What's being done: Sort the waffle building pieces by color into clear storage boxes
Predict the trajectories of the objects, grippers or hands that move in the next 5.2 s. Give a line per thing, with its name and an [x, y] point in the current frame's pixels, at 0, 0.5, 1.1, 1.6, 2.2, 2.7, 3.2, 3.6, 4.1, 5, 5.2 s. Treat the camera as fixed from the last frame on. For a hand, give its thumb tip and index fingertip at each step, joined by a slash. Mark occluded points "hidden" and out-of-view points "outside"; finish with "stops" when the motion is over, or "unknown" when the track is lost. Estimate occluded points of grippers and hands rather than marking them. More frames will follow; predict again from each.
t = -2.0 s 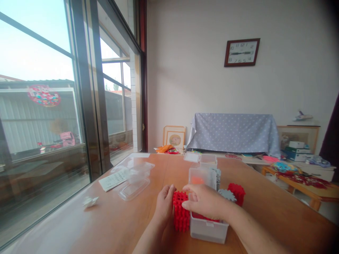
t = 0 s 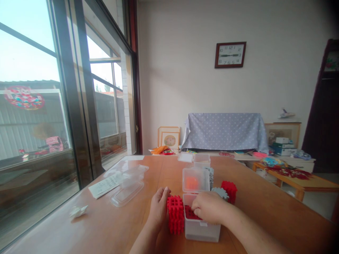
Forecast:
red waffle piece: [175, 201] [175, 201] [175, 201] [175, 202] [192, 201] [192, 209] stops
left hand: [171, 187]/[171, 196] [171, 188]/[171, 196] [170, 187]/[171, 195] [170, 188]/[171, 196] [169, 187]/[171, 195] [170, 187]/[171, 195] [170, 187]/[171, 196] [170, 187]/[171, 195] [170, 187]/[171, 195] [175, 205]/[177, 189] [172, 210]/[177, 192]
right hand: [199, 212]/[201, 218] [196, 209]/[199, 207] [196, 218]/[202, 212] [181, 214]/[178, 198] [198, 209]/[197, 198] [200, 217]/[201, 211] [200, 217]/[196, 207] [198, 218]/[200, 213] [211, 188]/[218, 200] [224, 191]/[222, 202] [233, 190]/[228, 200]

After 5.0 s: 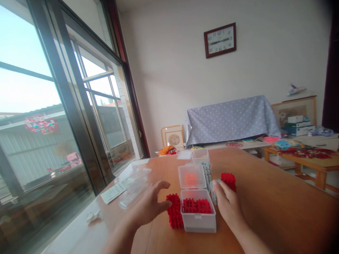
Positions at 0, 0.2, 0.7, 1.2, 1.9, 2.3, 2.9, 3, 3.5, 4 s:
red waffle piece: [173, 200] [172, 200] [172, 195] [200, 201] [200, 203] [204, 204] hidden hidden hidden hidden
red waffle piece: hidden hidden hidden hidden hidden hidden hidden hidden [173, 201] [181, 193]
left hand: [168, 202]/[170, 187] [167, 207]/[171, 190] [168, 203]/[172, 189] [199, 207]/[205, 199] [198, 205]/[203, 202] [201, 206]/[207, 212] [192, 195]/[200, 195] [183, 191]/[191, 191] [168, 211]/[173, 194] [178, 202]/[182, 190]
right hand: [215, 183]/[216, 194] [222, 182]/[220, 192] [223, 181]/[220, 189] [223, 180]/[221, 190] [220, 181]/[223, 192] stops

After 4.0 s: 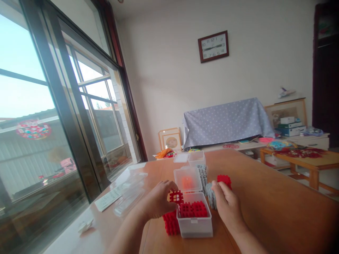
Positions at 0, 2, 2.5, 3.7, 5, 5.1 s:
red waffle piece: hidden [169, 208] [176, 198] [189, 209] hidden hidden
left hand: [173, 207]/[177, 195] [167, 219]/[172, 202] [175, 208]/[179, 197] [184, 208]/[190, 209] [167, 219]/[172, 203] [168, 217]/[172, 202]

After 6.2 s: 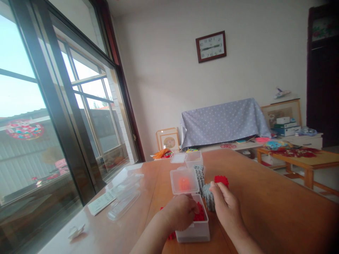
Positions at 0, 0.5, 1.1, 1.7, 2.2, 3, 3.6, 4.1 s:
red waffle piece: hidden hidden [165, 214] [164, 203] [185, 206] [186, 212] hidden hidden
left hand: [192, 213]/[199, 218] [195, 214]/[200, 221] [165, 215]/[170, 199] [165, 213]/[169, 198] [187, 217]/[190, 202] [182, 211]/[186, 214] [167, 195]/[171, 193] [153, 213]/[156, 209]

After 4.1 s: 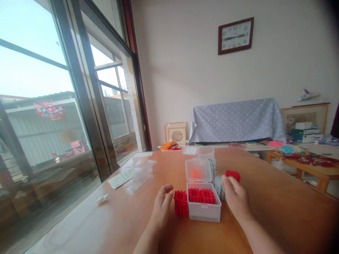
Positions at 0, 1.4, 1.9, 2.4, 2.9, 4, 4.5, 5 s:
red waffle piece: [180, 195] [179, 194] [192, 184] [193, 193] [193, 194] hidden hidden hidden
red waffle piece: hidden hidden [180, 197] [180, 197] [180, 197] [198, 186] [206, 192] [207, 194]
left hand: [171, 191]/[173, 189] [170, 193]/[173, 198] [170, 193]/[173, 197] [171, 193]/[173, 197] [175, 203]/[174, 191] [196, 192]/[198, 184] [209, 199]/[212, 195] [202, 196]/[210, 199]
right hand: [224, 178]/[224, 187] [186, 203]/[187, 199] [198, 191]/[196, 187] [200, 199]/[197, 191] [198, 187]/[199, 185] [228, 190]/[225, 193] stops

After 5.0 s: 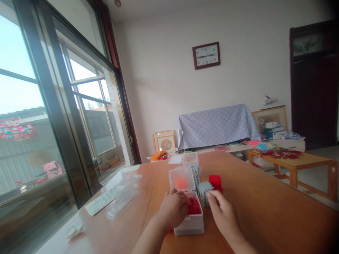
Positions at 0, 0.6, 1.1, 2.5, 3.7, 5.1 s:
red waffle piece: hidden [164, 215] [165, 219] [157, 213] [179, 207] hidden
stack of red waffle pieces: [171, 230] [171, 230] [166, 225] [165, 241] stops
left hand: [185, 208]/[192, 210] [162, 232]/[163, 206] [165, 244]/[166, 220] [155, 221]/[154, 214] [178, 207]/[178, 217] [159, 245]/[162, 228]
right hand: [209, 197]/[207, 200] [210, 198]/[209, 201] [210, 202]/[210, 204] [214, 212]/[212, 216] stops

